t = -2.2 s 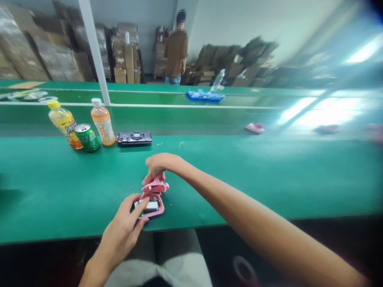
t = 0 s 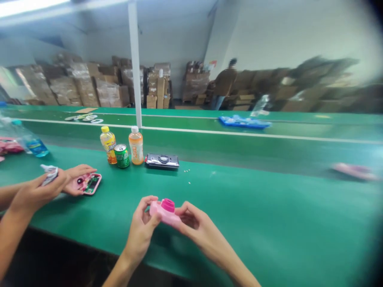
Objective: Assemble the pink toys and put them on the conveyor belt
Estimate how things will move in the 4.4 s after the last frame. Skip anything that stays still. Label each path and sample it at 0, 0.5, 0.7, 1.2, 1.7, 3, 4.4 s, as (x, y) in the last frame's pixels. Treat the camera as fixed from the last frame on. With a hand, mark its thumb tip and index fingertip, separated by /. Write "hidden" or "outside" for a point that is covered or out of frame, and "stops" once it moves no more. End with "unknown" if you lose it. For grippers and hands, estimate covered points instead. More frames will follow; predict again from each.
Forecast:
pink toy camera: (165, 213) (200, 155) (205, 154) (226, 165) stops
pink toy camera: (87, 184) (87, 184) (99, 189) (131, 203) (170, 237) (171, 241) (175, 227)
right hand: (169, 220)/(176, 219) (198, 159)/(203, 163) (203, 154)/(206, 155) (174, 187)/(174, 181) (178, 213)/(176, 216) (157, 214)/(156, 216) outside/(252, 268)

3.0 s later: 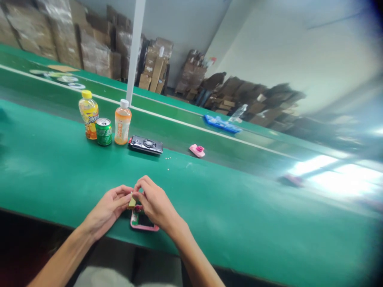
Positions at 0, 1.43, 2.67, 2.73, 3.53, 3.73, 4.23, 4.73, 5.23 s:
pink toy camera: (144, 218) (153, 207) (155, 208) (155, 207) (155, 208) (155, 210) (155, 209) (154, 210) (151, 193)
left hand: (135, 195)/(135, 193) (147, 213)/(147, 200) (137, 221)/(149, 209) (136, 223)/(149, 207) (142, 224)/(148, 212) (138, 226)/(148, 214) (137, 226)/(151, 210) (140, 223)/(153, 207) (132, 191)/(131, 172)
right hand: (134, 194)/(133, 195) (219, 263)/(209, 241) (158, 224)/(149, 220) (159, 224)/(149, 221) (147, 228)/(146, 215) (154, 225)/(150, 212) (155, 227)/(154, 219) (143, 196)/(156, 191) (156, 190)/(151, 187)

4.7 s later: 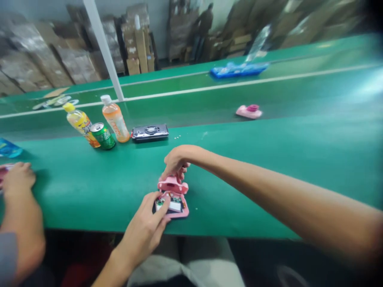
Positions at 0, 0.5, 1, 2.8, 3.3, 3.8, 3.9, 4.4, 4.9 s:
pink toy camera: (172, 200) (160, 191) (151, 176) (177, 230) (213, 109) (215, 107) stops
left hand: (163, 215)/(171, 196) (139, 189)/(135, 169) (134, 172)/(139, 161) unknown
right hand: (157, 188)/(171, 179) (160, 182)/(156, 179) (154, 159)/(159, 162) (191, 256)/(183, 238) (208, 112)/(213, 108) (185, 157)/(184, 154) (175, 172)/(172, 164) (174, 166)/(170, 151) (171, 169)/(165, 156)

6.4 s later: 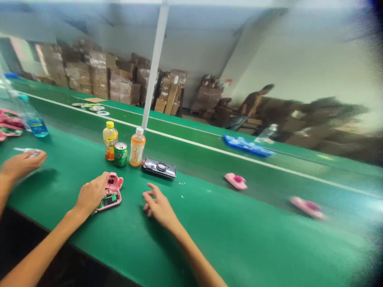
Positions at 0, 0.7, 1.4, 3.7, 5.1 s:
pink toy camera: (109, 194) (164, 237) (168, 232) (160, 241) (162, 245)
left hand: (105, 182)/(110, 178) (145, 239)/(144, 222) (144, 228)/(145, 223) (157, 241)/(160, 240) (150, 247)/(155, 242)
right hand: (143, 193)/(144, 185) (187, 225)/(184, 215) (148, 243)/(145, 235) unknown

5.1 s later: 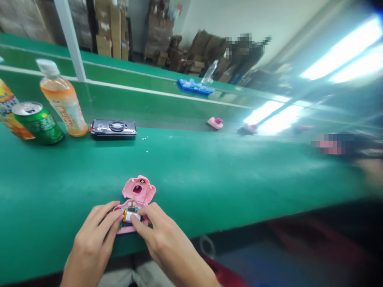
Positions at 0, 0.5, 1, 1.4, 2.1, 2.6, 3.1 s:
pink toy camera: (134, 209) (132, 204) (132, 208) (109, 208) (100, 186) (110, 189) (124, 197)
left hand: (119, 221)/(125, 212) (120, 227)/(128, 213) (120, 228)/(131, 217) (95, 222)/(97, 197) (71, 186)/(92, 170) (84, 186)/(92, 171) (97, 195)/(107, 180)
right hand: (135, 227)/(127, 220) (139, 222)/(133, 214) (117, 175)/(139, 174) (114, 193)/(118, 190) (117, 166)/(120, 178) (122, 194)/(115, 189) (138, 203)/(147, 200)

